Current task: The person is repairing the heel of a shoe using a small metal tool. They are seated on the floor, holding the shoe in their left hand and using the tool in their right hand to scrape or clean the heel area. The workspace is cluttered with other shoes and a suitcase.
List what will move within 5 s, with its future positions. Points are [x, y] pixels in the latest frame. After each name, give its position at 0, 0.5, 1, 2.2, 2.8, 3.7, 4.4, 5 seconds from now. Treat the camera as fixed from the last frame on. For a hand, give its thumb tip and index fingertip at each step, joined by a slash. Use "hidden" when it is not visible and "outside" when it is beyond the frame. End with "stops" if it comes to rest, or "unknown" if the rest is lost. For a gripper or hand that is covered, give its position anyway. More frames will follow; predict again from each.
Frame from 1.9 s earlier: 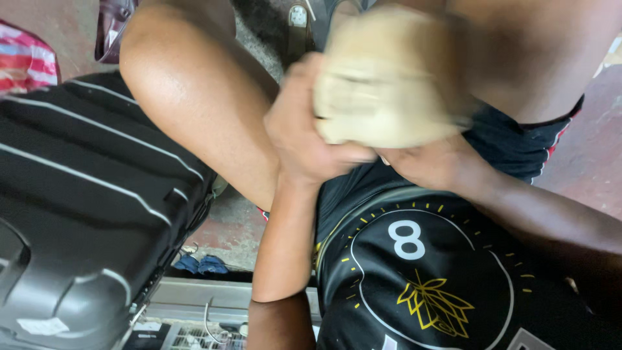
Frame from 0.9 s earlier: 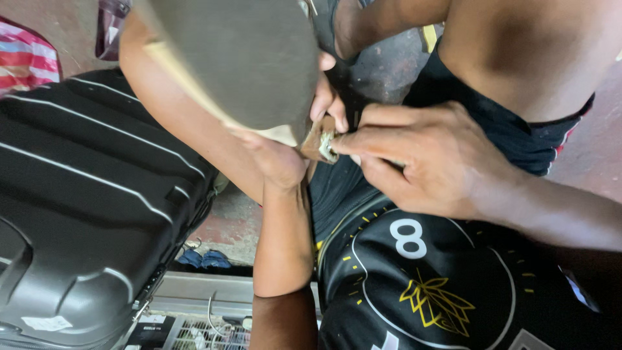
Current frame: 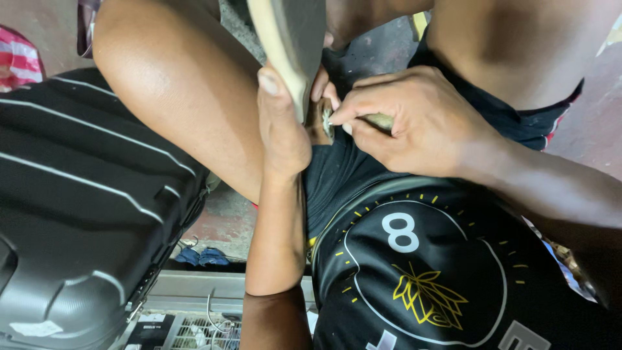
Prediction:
beige heeled shoe: [294, 49] [305, 41] [224, 51] [302, 60] [325, 66] [302, 68] [330, 65] [333, 45]
small metal tool with wooden handle: [374, 121] [385, 125] [397, 129] hidden [371, 131] hidden hidden hidden
left hand: [259, 78]/[314, 41] [298, 72]/[316, 34] [169, 85]/[291, 58] [243, 61]/[340, 73] [261, 41]/[361, 90] [235, 45]/[346, 84] [285, 42]/[330, 28] [310, 37]/[347, 41]
right hand: [352, 131]/[338, 120] [363, 135]/[342, 119] [384, 153]/[367, 112] [358, 163]/[358, 145] [394, 140]/[369, 134] [360, 175]/[332, 141] [399, 154]/[400, 145] [398, 162]/[391, 142]

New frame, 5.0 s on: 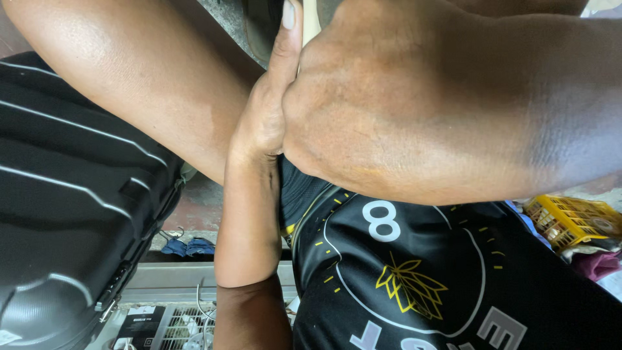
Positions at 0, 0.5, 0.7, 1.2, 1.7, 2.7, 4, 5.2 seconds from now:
beige heeled shoe: [313, 19] [293, 46] [295, 45] [300, 35] [318, 37] [244, 38] [307, 38] [308, 55]
left hand: [286, 8]/[329, 17] [216, 16]/[324, 30] [212, 4]/[331, 44] [241, 0]/[331, 28] [277, 1]/[341, 25] [144, 29]/[303, 41] [251, 19]/[318, 6] [288, 10]/[345, 41]
right hand: [383, 144]/[376, 123] [364, 151]/[348, 118] [356, 153]/[337, 116] [362, 141]/[337, 111] [397, 119]/[401, 112] [350, 154]/[320, 123] [355, 138]/[356, 127] [365, 125]/[376, 104]

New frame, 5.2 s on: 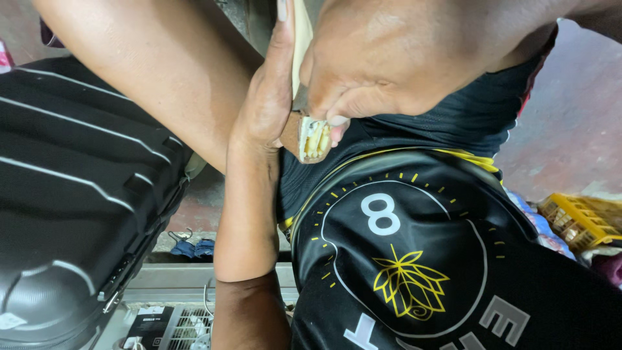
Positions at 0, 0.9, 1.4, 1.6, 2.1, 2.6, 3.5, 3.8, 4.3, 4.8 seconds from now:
beige heeled shoe: [301, 49] [306, 42] [302, 25] [301, 23] [299, 139] [337, 55] [308, 35] [303, 33] [319, 38] [295, 39]
left hand: [279, 4]/[338, 35] [287, 5]/[348, 38] [281, 12]/[322, 25] [281, 14]/[332, 25] [280, 11]/[335, 27] [290, 5]/[363, 11] outside/[341, 37] outside/[342, 43] outside outside/[339, 42]
right hand: [357, 113]/[368, 93] [370, 125]/[360, 105] [381, 128]/[356, 106] [382, 130]/[354, 108] [405, 123]/[375, 107] [401, 140]/[349, 131] [377, 130]/[317, 109] [353, 124]/[338, 102] [350, 139]/[344, 131] [342, 134]/[313, 117]

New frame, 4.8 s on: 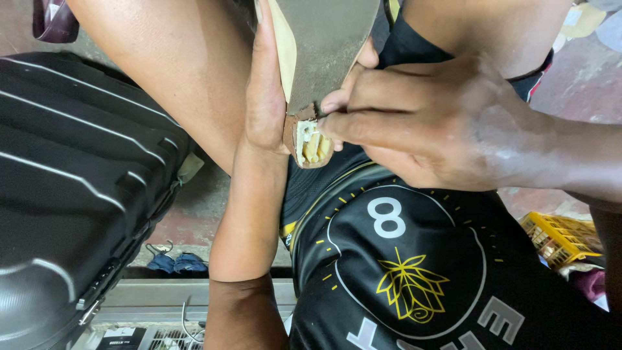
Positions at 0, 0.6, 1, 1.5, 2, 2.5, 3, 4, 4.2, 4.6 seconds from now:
beige heeled shoe: [316, 49] [302, 40] [301, 19] [317, 24] [237, 19] [327, 27] [406, 51] [164, 20] [172, 21] [195, 27]
small metal tool with wooden handle: hidden hidden hidden [372, 101] [371, 101] [369, 94] [373, 97] [385, 106] [363, 120] [359, 118]
left hand: outside/[357, 56] [243, 7]/[335, 36] [276, 17]/[311, 11] [332, 64]/[279, 18] [204, 69]/[280, 21] [336, 70]/[289, 14] [392, 90]/[323, 15] [91, 66]/[232, 13] [127, 88]/[248, 22] [171, 92]/[274, 22]
right hand: [356, 141]/[332, 122] [363, 138]/[343, 113] [357, 114]/[331, 83] [354, 100]/[337, 89] [342, 102]/[314, 85] [342, 94]/[334, 89] [349, 98]/[335, 73] [351, 109]/[316, 96] [335, 121]/[309, 106] [329, 116]/[304, 106]

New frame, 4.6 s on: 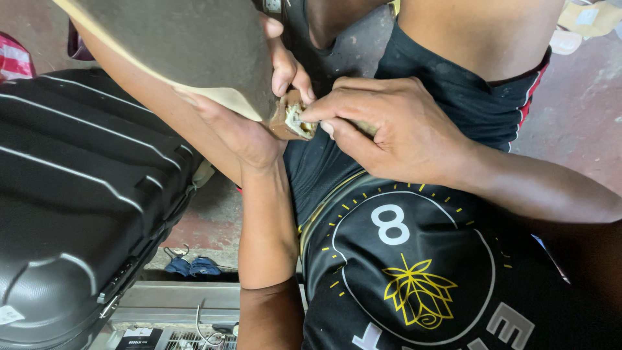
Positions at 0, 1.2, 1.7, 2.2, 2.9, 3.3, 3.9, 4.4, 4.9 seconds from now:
beige heeled shoe: [204, 47] [297, 48] [358, 54] [235, 52] [259, 51] [318, 47] [351, 54] [264, 54] [204, 53]
small metal tool with wooden handle: [360, 125] [361, 107] [368, 102] [374, 104] [359, 120] [365, 110] [369, 108] [387, 80] [369, 142]
left hand: [183, 107]/[278, 37] [283, 100]/[282, 13] [352, 100]/[305, 35] [196, 91]/[284, 31] [230, 94]/[274, 32] [311, 82]/[291, 4] [348, 90]/[316, 23] [227, 78]/[287, 49] [161, 100]/[255, 31]
right hand: [330, 125]/[306, 115] [336, 110]/[318, 102] [343, 104]/[331, 70] [350, 113]/[328, 105] [338, 123]/[326, 115] [341, 113]/[327, 108] [352, 108]/[371, 114] [362, 86]/[335, 70] [335, 138]/[311, 117]

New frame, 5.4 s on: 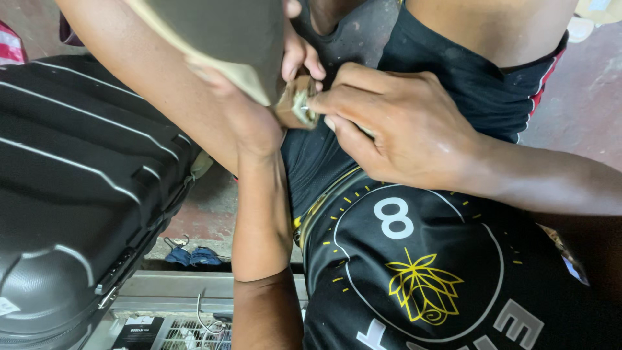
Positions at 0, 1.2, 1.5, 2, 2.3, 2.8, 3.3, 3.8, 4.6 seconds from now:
beige heeled shoe: [238, 39] [298, 30] [298, 27] [324, 28] [322, 34] [168, 37] [179, 34] [247, 32] [229, 31]
small metal tool with wooden handle: [362, 128] [365, 108] [371, 98] [373, 94] [372, 96] [430, 46] [368, 138] [411, 110] [470, 73]
left hand: [210, 85]/[288, 29] [291, 67]/[288, 1] [283, 67]/[289, 6] [319, 51]/[311, 2] [321, 54]/[308, 8] [99, 44]/[205, 7] [89, 42]/[230, 15] [205, 77]/[301, 27] [125, 34]/[203, 0]
right hand: [334, 124]/[317, 105] [346, 110]/[327, 95] [356, 105]/[328, 90] [355, 102]/[334, 90] [353, 99]/[333, 91] [411, 79]/[401, 53] [344, 139]/[322, 118] [335, 144]/[322, 118] [417, 94]/[385, 94]

